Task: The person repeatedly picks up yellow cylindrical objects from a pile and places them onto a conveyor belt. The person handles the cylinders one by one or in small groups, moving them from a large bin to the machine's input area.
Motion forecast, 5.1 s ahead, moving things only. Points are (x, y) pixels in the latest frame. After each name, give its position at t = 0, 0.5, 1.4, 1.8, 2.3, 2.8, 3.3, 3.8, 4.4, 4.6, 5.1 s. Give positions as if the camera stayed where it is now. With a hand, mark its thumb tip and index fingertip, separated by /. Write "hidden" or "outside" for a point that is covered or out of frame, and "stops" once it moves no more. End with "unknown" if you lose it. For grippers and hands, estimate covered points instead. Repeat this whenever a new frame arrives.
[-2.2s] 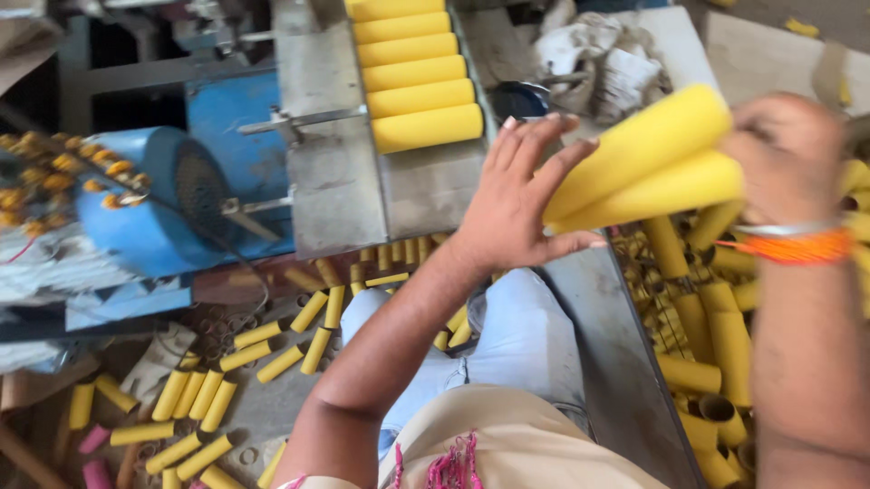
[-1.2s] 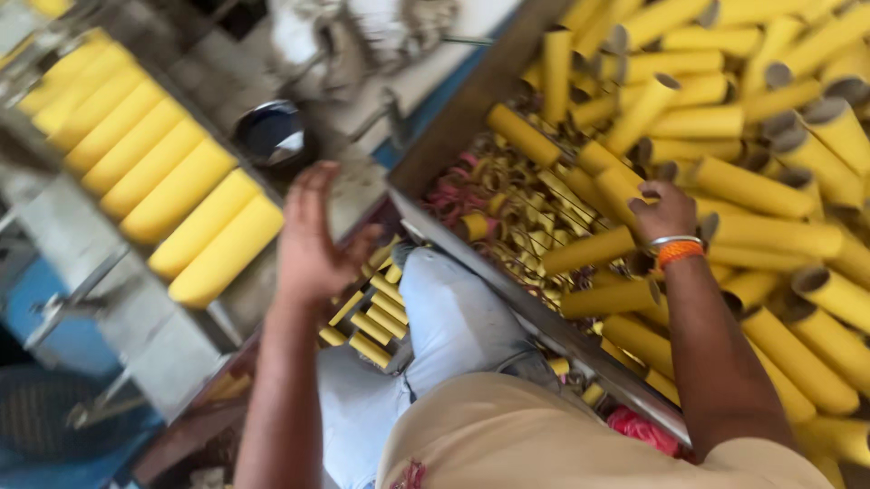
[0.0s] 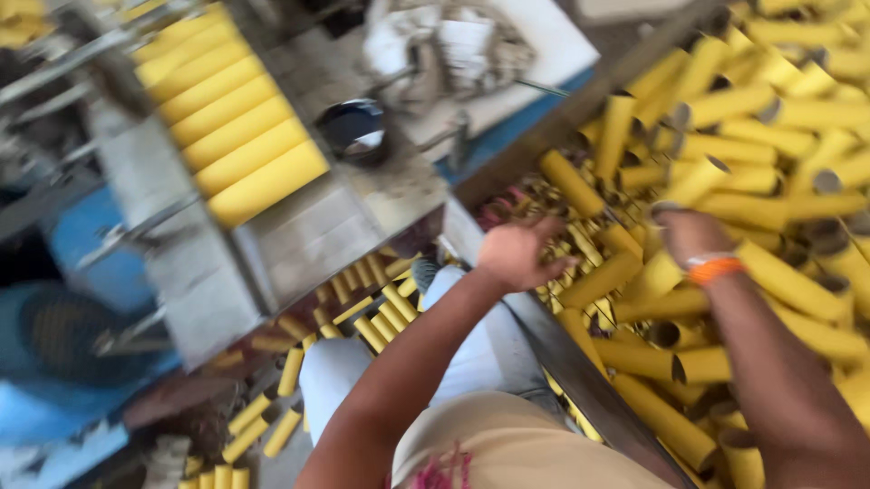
pair of yellow cardboard tubes: (655, 276) (355, 192) (286, 174) stops
pair of yellow cardboard tubes: hidden hidden (582, 223) (582, 223) (579, 194) (638, 211) (352, 214) (328, 221) (260, 189) stops
left hand: (572, 261)/(564, 219) (390, 246)/(353, 192) (514, 274)/(516, 216) (561, 260)/(554, 228) (575, 257)/(563, 234) (586, 282)/(571, 224) (382, 257)/(346, 207) (332, 271)/(298, 225) (578, 308)/(588, 256) (585, 304)/(586, 268) (584, 302)/(575, 274)
right hand: (665, 224)/(651, 214) (397, 154)/(393, 132) (621, 272)/(626, 263) (564, 245)/(556, 219) (613, 209)/(632, 194) (698, 194)/(731, 163) (387, 184)/(383, 159) (523, 196)/(527, 178) (656, 319)/(677, 303) (663, 319)/(692, 304) (639, 293)/(663, 283)

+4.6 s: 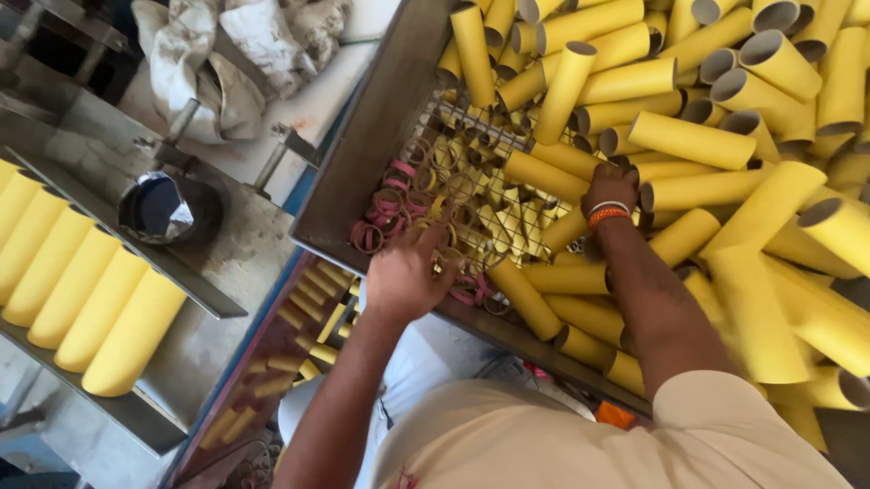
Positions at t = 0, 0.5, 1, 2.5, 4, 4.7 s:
pair of yellow cardboard tubes: (559, 170) (548, 165) (443, 170) (54, 346) stops
pair of yellow cardboard tubes: hidden hidden hidden hidden (414, 244) (184, 362)
left hand: (458, 263)/(443, 225) (457, 261)/(438, 235) (422, 313)/(385, 267) (451, 287)/(440, 243) (405, 323)/(368, 279) (233, 379)/(167, 362)
right hand: (581, 199)/(601, 172) (550, 187)/(569, 163) (493, 134)/(501, 90) (541, 185)/(551, 150) (497, 160)/(498, 118) (199, 293)/(188, 283)

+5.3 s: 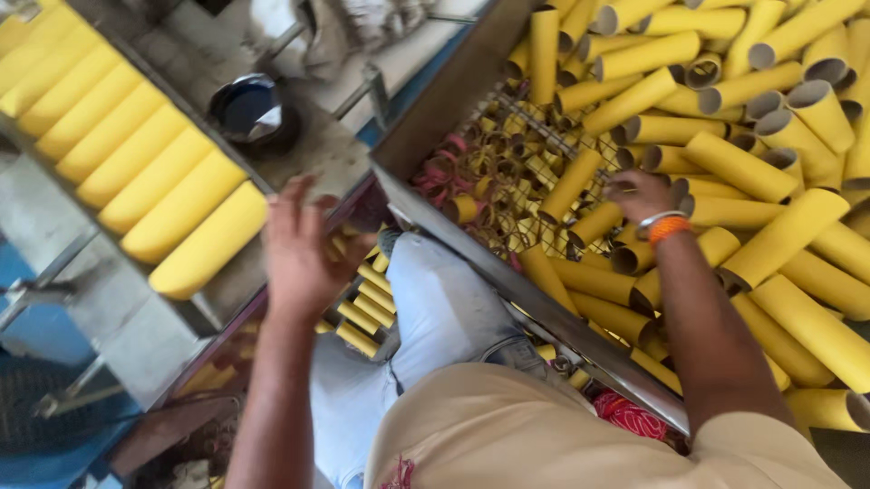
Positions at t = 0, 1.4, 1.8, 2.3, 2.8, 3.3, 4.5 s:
pair of yellow cardboard tubes: (585, 204) (582, 162) (285, 99) (269, 79) (249, 217) (176, 191) (176, 191)
pair of yellow cardboard tubes: hidden hidden hidden hidden hidden (540, 186) (558, 192)
left hand: (371, 241)/(332, 200) (495, 251)/(485, 222) (450, 323)/(435, 291) (430, 337)/(415, 309) (436, 342)/(425, 314) (464, 267)/(458, 247) (495, 219)/(478, 181)
right hand: (605, 192)/(612, 178) (616, 128)/(610, 115) (298, 33)/(277, 22) (279, 1)/outside (272, 147)/(282, 139) (528, 237)/(527, 232) (594, 159)/(591, 147)

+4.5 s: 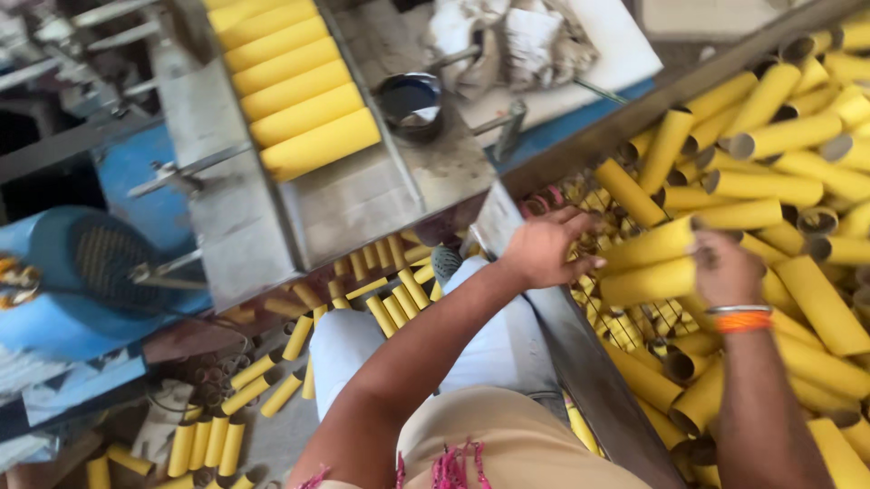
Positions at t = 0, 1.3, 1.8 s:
pair of yellow cardboard tubes: (650, 264) (367, 187) (367, 187)
left hand: (598, 261)/(593, 221) (581, 298)/(587, 242) (617, 339)/(631, 310)
right hand: (694, 247)/(695, 236) (605, 341)/(609, 328) (735, 366)/(740, 360)

